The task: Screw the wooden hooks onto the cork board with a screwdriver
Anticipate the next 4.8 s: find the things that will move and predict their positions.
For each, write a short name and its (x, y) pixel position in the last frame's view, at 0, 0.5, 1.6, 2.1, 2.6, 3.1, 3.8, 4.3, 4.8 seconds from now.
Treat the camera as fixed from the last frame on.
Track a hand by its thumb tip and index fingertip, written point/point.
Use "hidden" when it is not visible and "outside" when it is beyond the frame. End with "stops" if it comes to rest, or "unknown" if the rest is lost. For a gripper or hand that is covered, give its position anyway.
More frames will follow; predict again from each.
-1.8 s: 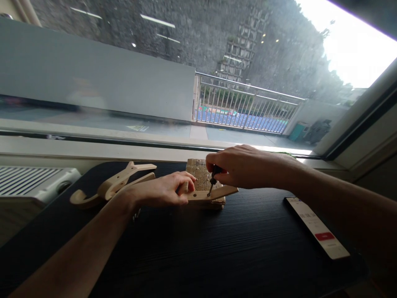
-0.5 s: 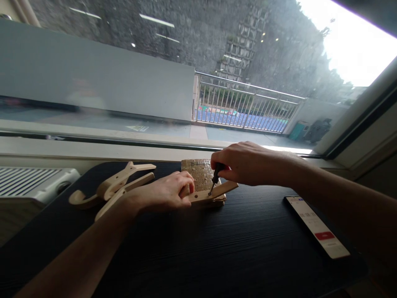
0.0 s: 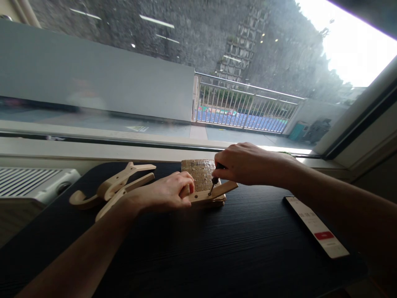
right hand: (215, 174)/(226, 174) (227, 173)/(221, 177) (227, 178)/(221, 176) (216, 173)/(228, 175) (224, 178)/(221, 176) (220, 178)/(231, 177) (227, 170)/(222, 174) (215, 172)/(223, 178) (225, 178)/(217, 174)

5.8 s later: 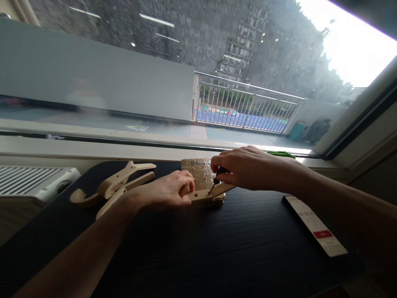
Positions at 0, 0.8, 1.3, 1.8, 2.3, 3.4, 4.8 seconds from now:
right hand: (221, 176)/(221, 175) (213, 173)/(226, 175) (223, 177)/(220, 176) (218, 179)/(225, 175) (224, 177)/(220, 173) (223, 174)/(217, 166) (225, 170)/(219, 172)

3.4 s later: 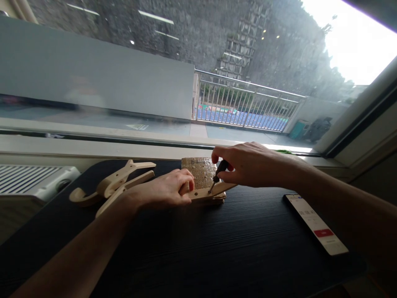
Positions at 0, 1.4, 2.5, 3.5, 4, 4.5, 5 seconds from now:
right hand: (222, 173)/(217, 165) (224, 169)/(218, 171) (222, 169)/(224, 174) (218, 171)/(230, 172) (221, 168)/(225, 173) (223, 173)/(224, 175) (217, 168)/(233, 171)

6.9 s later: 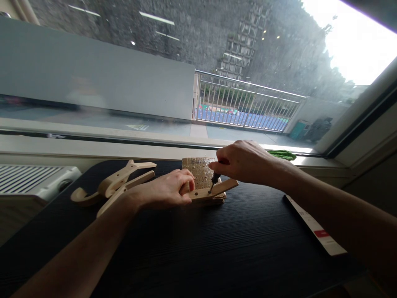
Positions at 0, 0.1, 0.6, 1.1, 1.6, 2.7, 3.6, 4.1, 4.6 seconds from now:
right hand: (211, 165)/(228, 170) (215, 163)/(225, 170) (227, 174)/(220, 175) (218, 175)/(225, 171) (214, 165)/(230, 171) (224, 169)/(225, 169) (227, 170)/(218, 169) (219, 171)/(226, 171) (228, 175)/(221, 177)

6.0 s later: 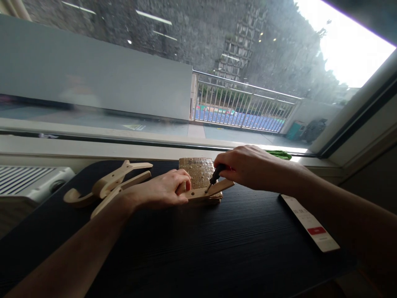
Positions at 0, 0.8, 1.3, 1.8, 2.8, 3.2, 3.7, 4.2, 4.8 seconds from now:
small black-handled screwdriver: (215, 177) (214, 176) (213, 176) (214, 179) (214, 177) (212, 178) (211, 181) (213, 175) (212, 167)
left hand: (188, 198)/(189, 196) (203, 192)/(200, 195) (203, 193)/(202, 195) (204, 193)/(201, 195) (205, 193)/(201, 195) (205, 194)/(202, 194) (205, 196)/(201, 194) (202, 189)/(197, 192) (199, 188)/(197, 191)
right hand: (222, 172)/(221, 173) (216, 167)/(223, 170) (220, 169)/(218, 171) (215, 174)/(225, 172) (214, 168)/(218, 170) (208, 166)/(216, 169) (210, 172)/(212, 169) (212, 163)/(208, 166) (212, 161)/(207, 162)

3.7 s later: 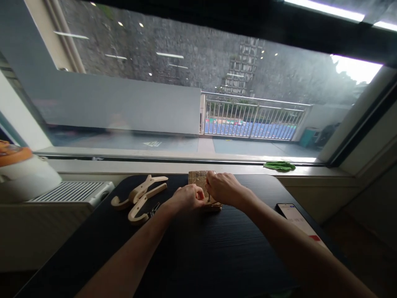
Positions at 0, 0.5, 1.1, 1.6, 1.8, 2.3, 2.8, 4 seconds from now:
small black-handled screwdriver: (210, 191) (211, 187) (211, 181) (210, 180) (211, 181) (213, 180) stops
right hand: (208, 184)/(211, 182) (210, 178)/(208, 180) (211, 176)/(208, 177) (213, 180)/(205, 169) (213, 179)/(207, 172) (215, 183)/(208, 172) (216, 179)/(209, 174) (219, 181)/(210, 171)

